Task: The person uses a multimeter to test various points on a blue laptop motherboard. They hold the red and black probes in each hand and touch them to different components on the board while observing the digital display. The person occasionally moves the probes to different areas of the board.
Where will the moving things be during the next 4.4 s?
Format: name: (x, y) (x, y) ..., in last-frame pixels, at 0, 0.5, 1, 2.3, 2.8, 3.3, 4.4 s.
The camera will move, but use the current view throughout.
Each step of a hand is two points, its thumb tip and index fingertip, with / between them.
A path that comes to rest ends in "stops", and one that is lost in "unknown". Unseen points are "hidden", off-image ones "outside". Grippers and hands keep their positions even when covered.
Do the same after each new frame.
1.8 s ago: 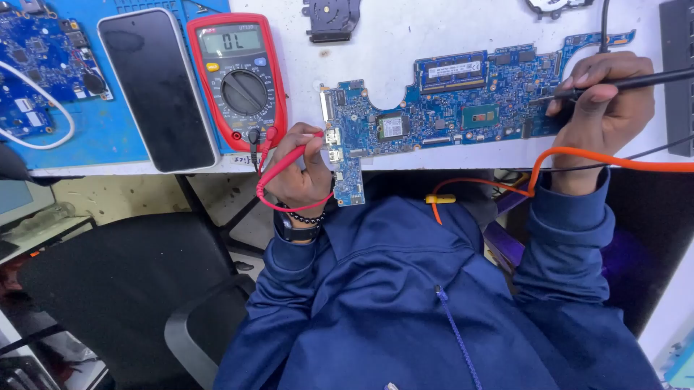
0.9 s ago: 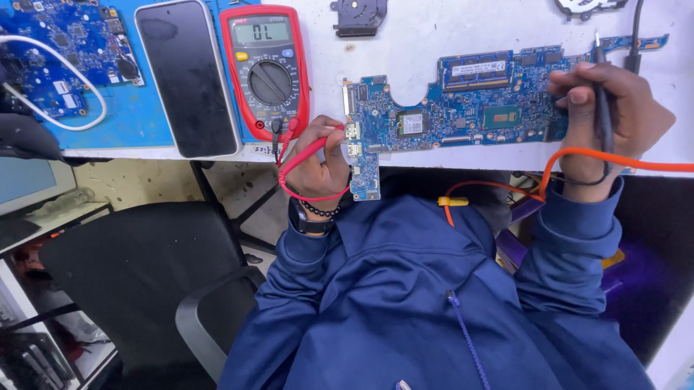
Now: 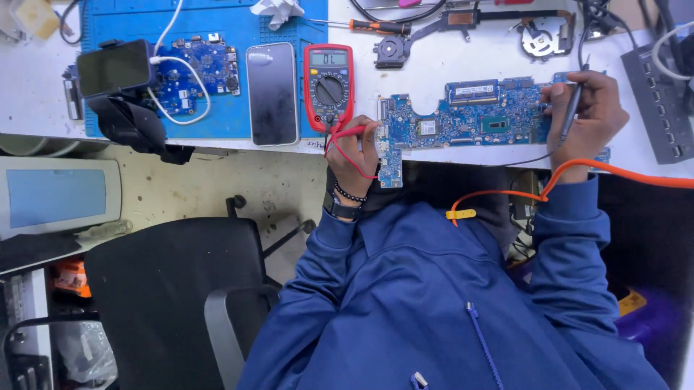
red multimeter probe: (354, 131) (350, 128) (347, 132) (337, 135) (339, 131) (337, 126) (340, 125)
black multimeter probe: (571, 108) (560, 103) (557, 99) (538, 105) (520, 106) (522, 102) (516, 102)
left hand: (375, 125)/(371, 123) (375, 124)/(365, 121) (374, 125)/(366, 123) (357, 121)/(356, 127) (363, 120)/(360, 123) (359, 114)/(359, 120) (365, 119)/(360, 118)
right hand: (557, 81)/(569, 77) (550, 76)/(560, 77) (542, 79)/(561, 60) (533, 95)/(539, 72) (516, 103)/(520, 77) (515, 97)/(520, 76) (509, 93)/(518, 69)

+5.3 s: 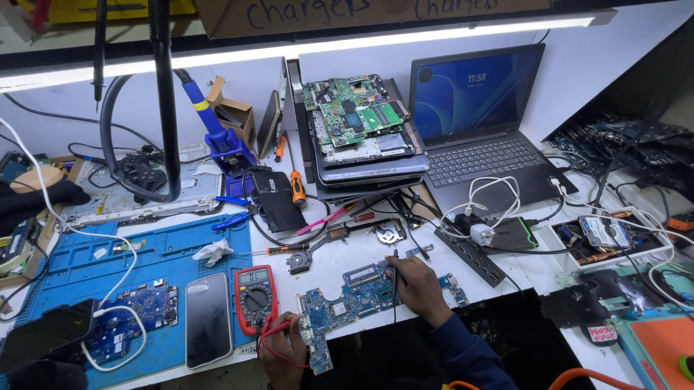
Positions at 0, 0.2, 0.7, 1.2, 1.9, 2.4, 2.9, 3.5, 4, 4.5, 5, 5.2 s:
red multimeter probe: (278, 328) (277, 329) (275, 331) (278, 328) (328, 253) (323, 137) (292, 126) (276, 137) (264, 127) (287, 139) (400, 234) (428, 263)
black multimeter probe: (395, 275) (395, 275) (393, 276) (395, 276) (373, 266) (374, 184) (361, 157) (353, 148) (352, 144) (361, 151) (383, 168) (397, 175)
left hand: (297, 319)/(293, 317) (297, 320)/(292, 319) (295, 319)/(292, 321) (296, 320)/(294, 319) (332, 277)/(342, 273) (329, 161)/(319, 159) (299, 147)/(287, 146) (279, 152)/(272, 148) (271, 147)/(256, 146) (293, 157)/(276, 157) (380, 241)/(367, 238) (404, 263)/(401, 254)
right hand: (390, 273)/(387, 258) (388, 273)/(387, 257) (387, 274)/(385, 257) (392, 276)/(388, 259) (366, 269)/(365, 264) (363, 197)/(362, 173) (357, 151)/(363, 159) (359, 136)/(361, 153) (353, 132)/(359, 148) (365, 138)/(368, 151) (390, 166)/(388, 175) (401, 174)/(401, 189)

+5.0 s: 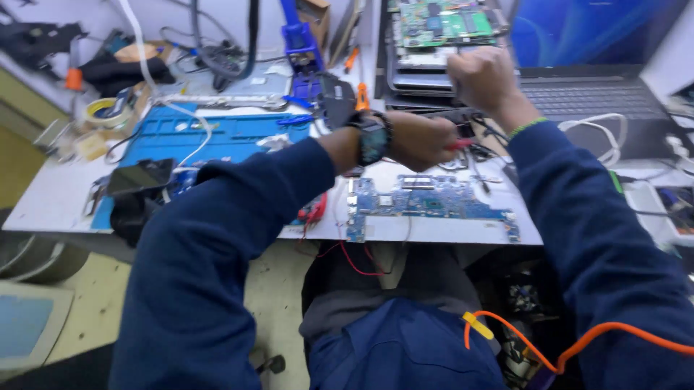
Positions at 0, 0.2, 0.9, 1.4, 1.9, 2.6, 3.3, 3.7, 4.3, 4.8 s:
red multimeter probe: (460, 144) (484, 178) (429, 161) (357, 198) (353, 190) (349, 199) (333, 199) (325, 198) (335, 206) (333, 195)
black multimeter probe: (458, 71) (472, 83) (480, 163) (474, 185) (469, 179) (465, 204) (468, 181) (467, 181) (417, 198) (427, 191)
left hand: (435, 148)/(423, 144) (457, 174)/(456, 164) (422, 170)/(414, 162) (375, 204)/(379, 166) (358, 188)/(371, 187) (362, 191)/(362, 186) (343, 194)/(346, 198) (334, 196)/(331, 189) (344, 206)/(346, 201) (346, 191)/(346, 188)
right hand: (467, 70)/(462, 80) (477, 83)/(473, 100) (462, 160)/(465, 170) (465, 183)/(464, 197) (464, 181)/(453, 191) (441, 201)/(447, 201) (472, 188)/(463, 199) (485, 188)/(469, 196) (418, 199)/(402, 198) (420, 188)/(427, 192)

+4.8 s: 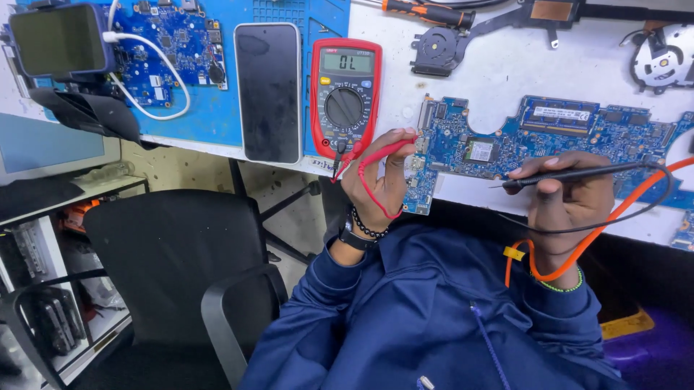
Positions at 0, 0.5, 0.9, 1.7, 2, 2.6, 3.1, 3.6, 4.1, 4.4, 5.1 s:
right hand: (547, 178)/(556, 165) (512, 179)/(544, 171) (512, 173)/(542, 169) (510, 167)/(525, 174) (505, 167)/(520, 173) stops

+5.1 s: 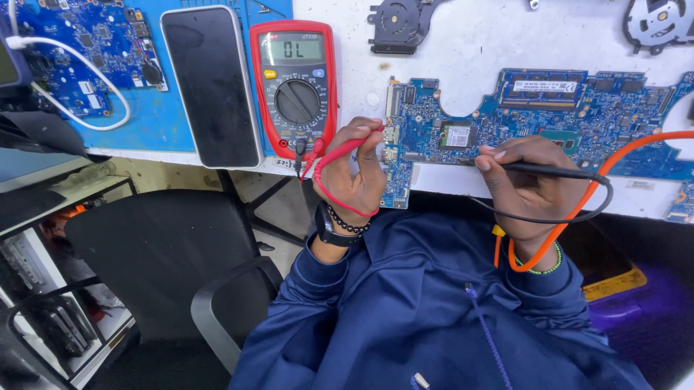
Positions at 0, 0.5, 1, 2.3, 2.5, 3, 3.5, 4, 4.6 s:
black multimeter probe: (536, 169) (535, 171) (539, 170) (535, 172) (536, 172) (537, 172) (541, 172) (506, 163) (505, 166)
right hand: (484, 151)/(499, 159) (484, 155)/(499, 162) (486, 152)/(501, 161) (482, 154)/(496, 162) (481, 155)/(496, 163) (481, 154)/(496, 162) (485, 156)/(499, 166) (455, 150)/(471, 160) (451, 152)/(469, 160)

